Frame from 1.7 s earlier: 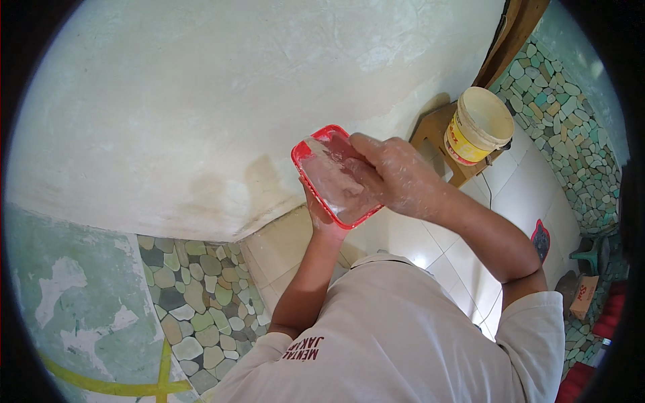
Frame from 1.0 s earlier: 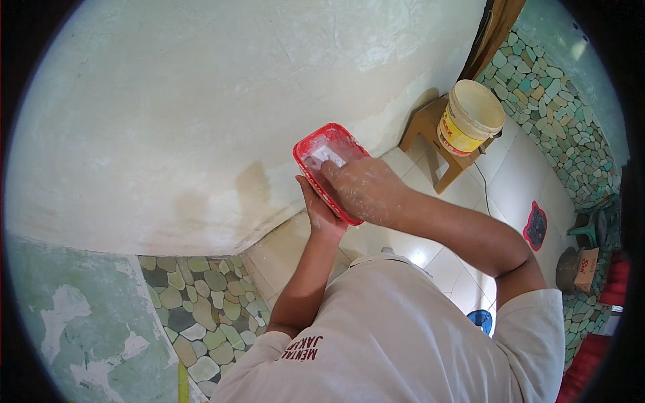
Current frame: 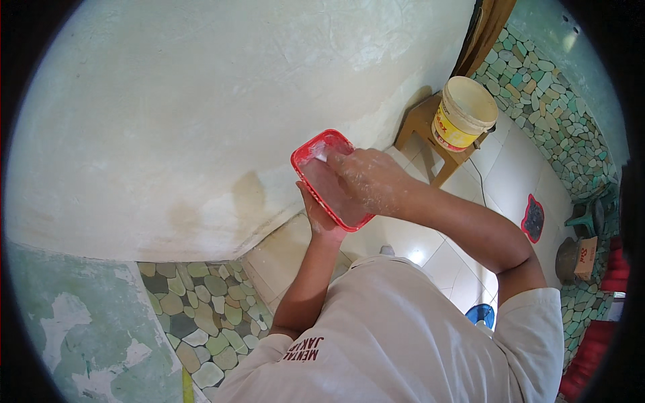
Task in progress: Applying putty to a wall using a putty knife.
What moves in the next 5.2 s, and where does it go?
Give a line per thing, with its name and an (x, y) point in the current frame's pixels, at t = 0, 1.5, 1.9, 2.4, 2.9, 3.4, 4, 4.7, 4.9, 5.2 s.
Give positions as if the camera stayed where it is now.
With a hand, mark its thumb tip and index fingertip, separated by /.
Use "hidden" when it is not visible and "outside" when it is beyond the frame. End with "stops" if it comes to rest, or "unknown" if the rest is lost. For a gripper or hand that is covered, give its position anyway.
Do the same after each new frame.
red plastic putty tub: (334, 179) (322, 176) (322, 177) (308, 189) (308, 195) (310, 198) (319, 193) stops
red plastic putty scraper: (334, 173) (322, 168) (311, 186) (316, 180) (308, 194) (305, 196) (319, 183) (320, 174) (324, 181) (323, 183)
left hand: (303, 179)/(326, 155) (290, 177)/(312, 152) (291, 179)/(316, 159) (277, 185)/(302, 161) (272, 193)/(303, 172) (281, 192)/(306, 172) (284, 186)/(311, 167) (280, 186)/(309, 165) (276, 187)/(309, 164) (288, 189)/(312, 169)
right hand: (345, 182)/(343, 169) (323, 175)/(326, 175) (325, 198)/(329, 189) (330, 190)/(331, 178) (312, 199)/(310, 188) (312, 210)/(307, 201) (332, 193)/(329, 182) (337, 195)/(339, 182) (335, 189)/(338, 184) (335, 203)/(337, 192)

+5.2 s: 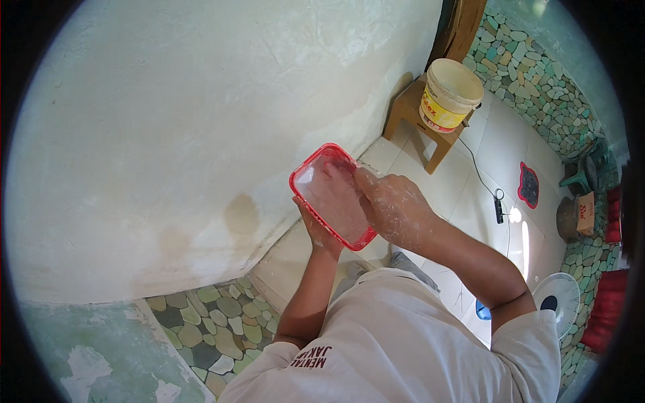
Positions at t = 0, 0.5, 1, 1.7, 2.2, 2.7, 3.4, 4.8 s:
red plastic putty tub: (335, 196) (334, 193) (334, 197) (333, 200) (331, 195) (335, 193) (380, 169) (463, 142)
red plastic putty scraper: (347, 183) (341, 192) (336, 186) (333, 198) (342, 191) (342, 183) (383, 174) (481, 140)
left hand: (304, 196)/(323, 171) (291, 198)/(320, 171) (300, 199)/(319, 174) (295, 198)/(322, 175) (303, 192)/(323, 169) (297, 194)/(330, 169) (346, 174)/(368, 155) (441, 133)/(454, 121)
right hand: (363, 202)/(363, 190) (357, 204)/(358, 194) (351, 204)/(349, 190) (338, 209)/(338, 199) (348, 202)/(352, 192) (357, 202)/(359, 191) (393, 187)/(394, 176) (489, 150)/(488, 143)

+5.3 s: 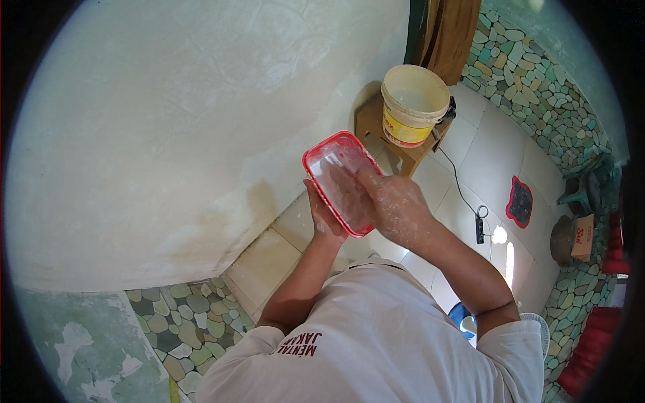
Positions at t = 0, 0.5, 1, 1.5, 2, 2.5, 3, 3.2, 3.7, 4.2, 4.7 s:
red plastic putty tub: (345, 183) (346, 186) (345, 190) (348, 184) (349, 186) (334, 192) (292, 229) (267, 241) (216, 277) (206, 288) (218, 275)
red plastic putty scraper: (352, 186) (350, 177) (359, 175) (332, 192) (351, 194) (344, 183) (292, 226) (249, 261) (198, 290) (192, 312) (199, 295)
left hand: (302, 179)/(340, 155) (317, 176)/(350, 158) (314, 181)/(340, 162) (314, 186)/(345, 171) (319, 185)/(345, 165) (301, 184)/(335, 162) (254, 228)/(286, 205) (230, 248)/(256, 226) (193, 284)/(206, 262) (191, 303)/(198, 280) (199, 287)/(210, 264)
right hand: (362, 195)/(366, 186) (359, 184)/(362, 178) (367, 188)/(366, 172) (347, 206)/(349, 196) (359, 203)/(362, 194) (353, 191)/(357, 185) (297, 229)/(297, 217) (254, 261)/(254, 253) (203, 291)/(205, 288) (192, 311)/(187, 304) (203, 299)/(204, 293)

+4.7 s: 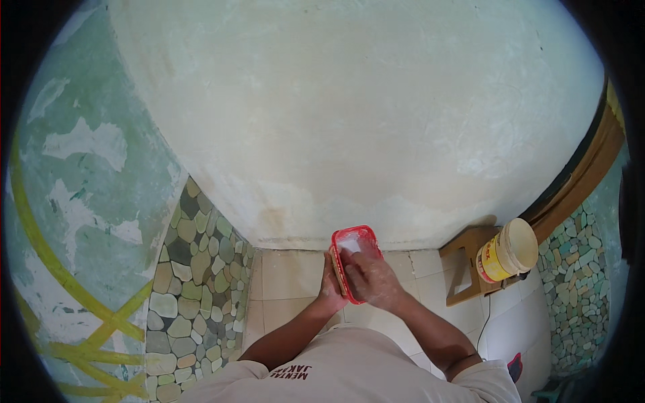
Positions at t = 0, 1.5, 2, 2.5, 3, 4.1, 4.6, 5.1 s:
red plastic putty tub: (354, 259) (359, 256) (344, 223) (327, 220) (318, 223) (319, 220) (328, 223) (331, 220)
red plastic putty scraper: (349, 262) (367, 252) (344, 219) (320, 202) (314, 208) (332, 214) (331, 208) (337, 197)
left hand: (324, 252)/(354, 245) (339, 246)/(363, 241) (326, 207)/(351, 207) (304, 200)/(331, 204) (297, 202)/(325, 207) (301, 198)/(330, 204) (307, 202)/(335, 209) (311, 199)/(338, 205)
right hand: (352, 268)/(355, 263) (365, 260)/(369, 256) (344, 225)/(351, 227) (316, 212)/(321, 215) (315, 215)/(318, 216) (340, 218)/(339, 216) (336, 227)/(337, 218) (338, 220)/(343, 211)

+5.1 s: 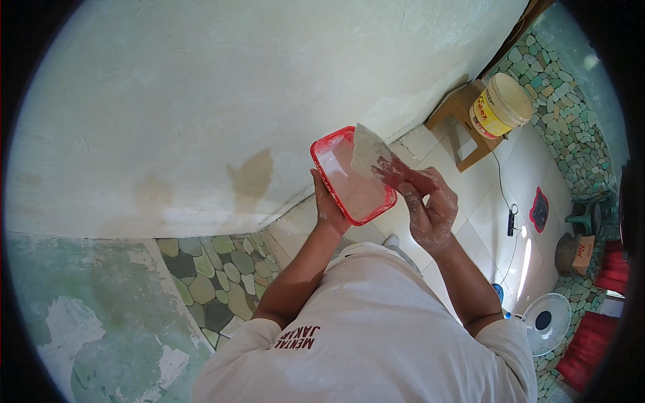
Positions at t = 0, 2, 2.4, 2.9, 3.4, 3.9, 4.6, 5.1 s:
red plastic putty tub: (352, 176) (398, 162) (373, 161) (352, 165) (337, 190) (347, 175) (343, 170) (340, 176)
red plastic putty scraper: (379, 159) (424, 137) (410, 134) (392, 122) (376, 102) (391, 112) (384, 118) (371, 108)
left hand: (312, 167)/(346, 153) (385, 144)/(398, 148) (355, 151)/(367, 152) (344, 153)/(358, 157) (335, 176)/(345, 181) (338, 161)/(362, 174) (336, 159)/(357, 172) (333, 163)/(353, 175)
right hand: (400, 188)/(403, 176) (430, 142)/(425, 139) (410, 134)/(406, 132) (393, 122)/(390, 121) (374, 111)/(373, 107) (390, 116)/(391, 113) (383, 122)/(384, 117) (368, 114)/(369, 111)

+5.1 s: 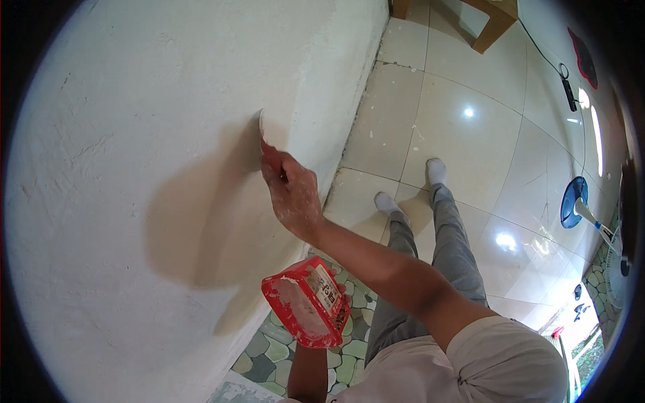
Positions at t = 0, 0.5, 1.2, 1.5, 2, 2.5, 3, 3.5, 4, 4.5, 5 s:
red plastic putty tub: (306, 301) (311, 303) (308, 309) (306, 310) (308, 307) (313, 307) (317, 298) (332, 255) (286, 332) (266, 348) (257, 348)
red plastic putty scraper: (269, 144) (307, 136) (342, 72) (284, 69) (315, 53) (328, 66) (311, 80) (419, 215) (288, 361) (258, 384) (253, 386)
left hand: (288, 289)/(326, 268) (288, 292)/(330, 271) (294, 303)/(332, 279) (288, 305)/(326, 278) (291, 303)/(334, 273) (295, 302)/(336, 269) (293, 294)/(328, 260) (288, 259)/(308, 202) (240, 337)/(238, 292) (237, 350)/(233, 328) (245, 358)/(233, 335)
right hand: (271, 166)/(270, 152) (303, 146)/(303, 136) (338, 77)/(338, 72) (288, 93)/(285, 81) (317, 60)/(318, 51) (326, 75)/(323, 64) (319, 82)/(314, 74) (501, 255)/(468, 176) (323, 377)/(316, 365) (285, 397)/(278, 389) (263, 394)/(253, 385)

